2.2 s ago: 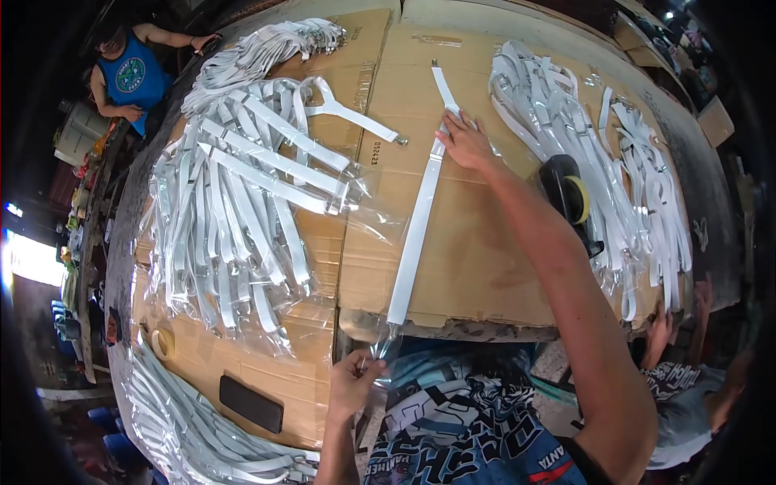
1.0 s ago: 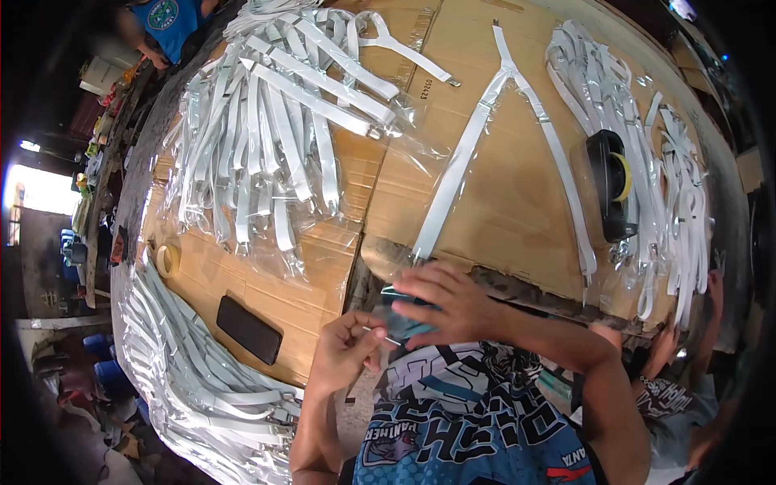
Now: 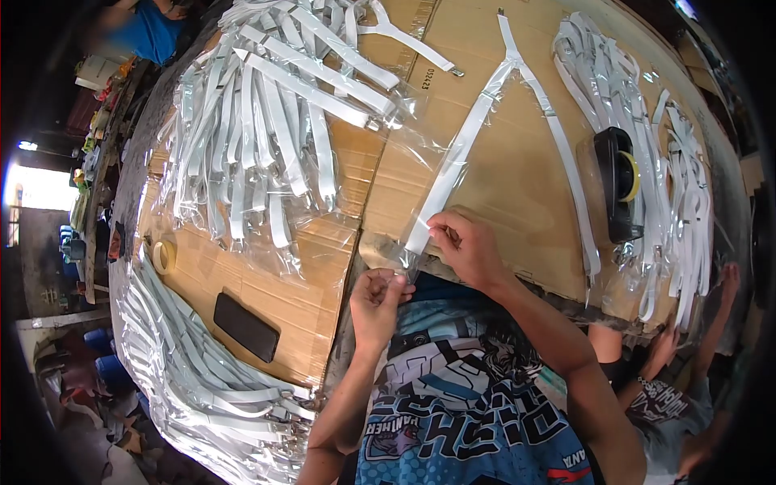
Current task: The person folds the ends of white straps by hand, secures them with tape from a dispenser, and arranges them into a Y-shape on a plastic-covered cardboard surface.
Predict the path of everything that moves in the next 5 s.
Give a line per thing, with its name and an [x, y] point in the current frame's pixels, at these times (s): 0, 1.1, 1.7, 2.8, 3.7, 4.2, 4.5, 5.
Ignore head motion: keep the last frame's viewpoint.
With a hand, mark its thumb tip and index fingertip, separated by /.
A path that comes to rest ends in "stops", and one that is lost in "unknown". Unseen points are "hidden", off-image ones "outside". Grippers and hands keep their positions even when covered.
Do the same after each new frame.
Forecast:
white Y-shaped suspender strap in clear plastic sleeves: [469, 131] [474, 118] [474, 120] [483, 102] stops
left hand: [400, 277]/[392, 272] [426, 241]/[423, 231] [424, 245]/[422, 233] [422, 250]/[420, 239] stops
right hand: [433, 231]/[435, 223] [435, 230]/[433, 223] [435, 230]/[435, 223] [509, 227]/[512, 225] [509, 229]/[511, 226] [531, 232]/[533, 226] [651, 231]/[657, 228] [643, 235]/[639, 231]

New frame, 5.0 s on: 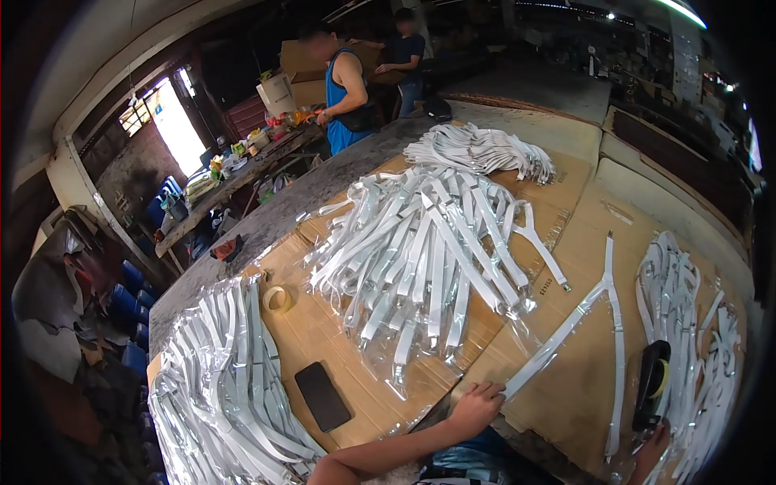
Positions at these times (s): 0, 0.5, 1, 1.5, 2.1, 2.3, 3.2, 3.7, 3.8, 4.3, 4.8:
right hand: [661, 424]/[660, 422] [660, 409]/[661, 412] [659, 410]/[662, 411] [658, 411]/[661, 412] [662, 407]/[663, 409] [664, 403]/[664, 403] [664, 410]/[671, 403] [657, 424]/[661, 423] [657, 427]/[660, 426] [664, 427]/[660, 429] [646, 430]/[648, 431]

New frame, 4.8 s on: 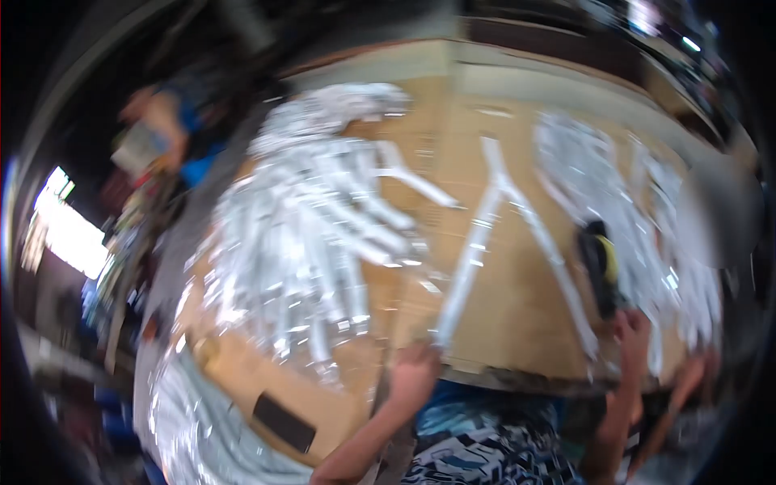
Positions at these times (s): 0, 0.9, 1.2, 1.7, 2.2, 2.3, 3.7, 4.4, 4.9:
piece of clear tape: hidden hidden [517, 307] [477, 311] [428, 327] [426, 328] [437, 322] [440, 326] hidden
left hand: [435, 361]/[435, 354] [437, 364]/[436, 355] [436, 364]/[435, 355] [436, 366]/[435, 355] [437, 359]/[436, 355] [437, 359]/[436, 355] [437, 357]/[436, 352] [432, 363]/[432, 352] [437, 364]/[417, 353]
right hand: [618, 316]/[622, 314] [647, 267]/[644, 263] [512, 304]/[512, 298] [475, 311]/[474, 306] [443, 331]/[425, 323] [440, 330]/[423, 325] [439, 337]/[450, 308] [440, 334]/[452, 314] [584, 353]/[597, 341]

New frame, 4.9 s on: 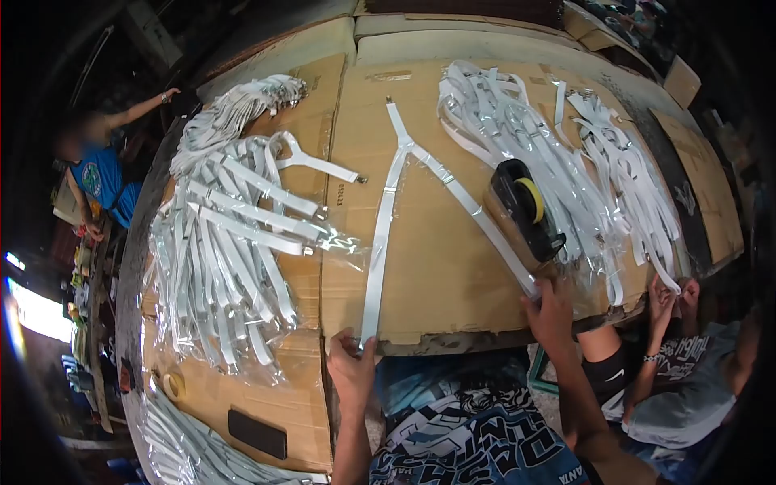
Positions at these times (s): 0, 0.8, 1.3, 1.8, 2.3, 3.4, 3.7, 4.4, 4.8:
white Y-shaped suspender strap in clear plastic sleeves: [388, 200] [419, 148] [371, 199] [374, 192] [370, 187] [373, 202] [368, 191] stops
left hand: [372, 341]/[349, 334] [284, 272]/[285, 265] [335, 341]/[332, 334] [395, 357]/[396, 358] [402, 339]/[404, 344] [363, 337]/[367, 344] stops
right hand: [529, 298]/[540, 283] [466, 321]/[471, 307] [378, 334]/[372, 330] [387, 233]/[386, 217] [378, 223]/[378, 203] [380, 340]/[367, 317] [375, 342]/[364, 319] [372, 358]/[359, 326] [376, 366]/[358, 333]

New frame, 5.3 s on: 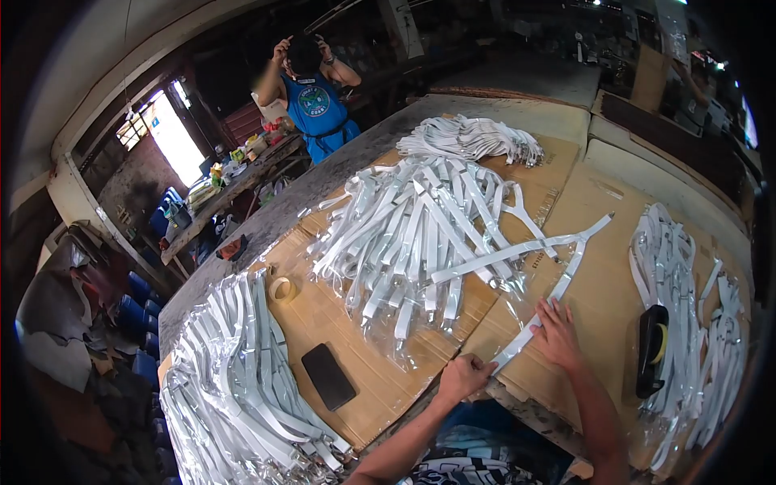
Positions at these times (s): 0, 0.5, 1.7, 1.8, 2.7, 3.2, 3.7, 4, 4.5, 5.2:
white Y-shaped suspender strap in clear plastic sleeves: [570, 270] [571, 268] [558, 278] [558, 278] [567, 282] [566, 284] stops
left hand: [495, 364]/[480, 374] [510, 373]/[509, 350] [499, 396]/[495, 362] [498, 395]/[495, 363] [491, 384]/[494, 367] [482, 380]/[471, 366] [450, 408]/[449, 403] [447, 398]/[456, 395] [473, 384]/[464, 385] [482, 377]/[475, 380]
right hand: [534, 329]/[540, 307] [548, 308]/[557, 284] [531, 334]/[535, 311] [514, 360]/[516, 336] [499, 385]/[501, 364] [495, 390]/[491, 371] [491, 395]/[490, 373] [486, 398]/[488, 372] [497, 365]/[500, 361] [503, 360]/[503, 354]

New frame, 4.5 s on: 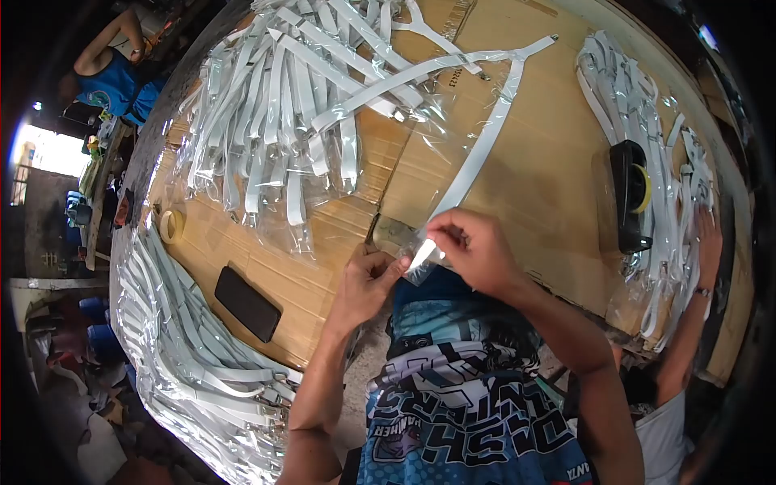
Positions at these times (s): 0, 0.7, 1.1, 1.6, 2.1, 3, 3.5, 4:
left hand: [407, 265]/[396, 266] [417, 247]/[410, 251] [415, 252]/[409, 251] [408, 257]/[394, 246] [414, 255]/[393, 242] [431, 243]/[432, 233] [406, 246]/[410, 231] [431, 241]/[431, 232]
right hand: [432, 237]/[434, 229] [439, 221]/[437, 212] [438, 229]/[435, 225] [446, 226]/[438, 215] [438, 225]/[436, 210] [441, 233]/[437, 225] stops

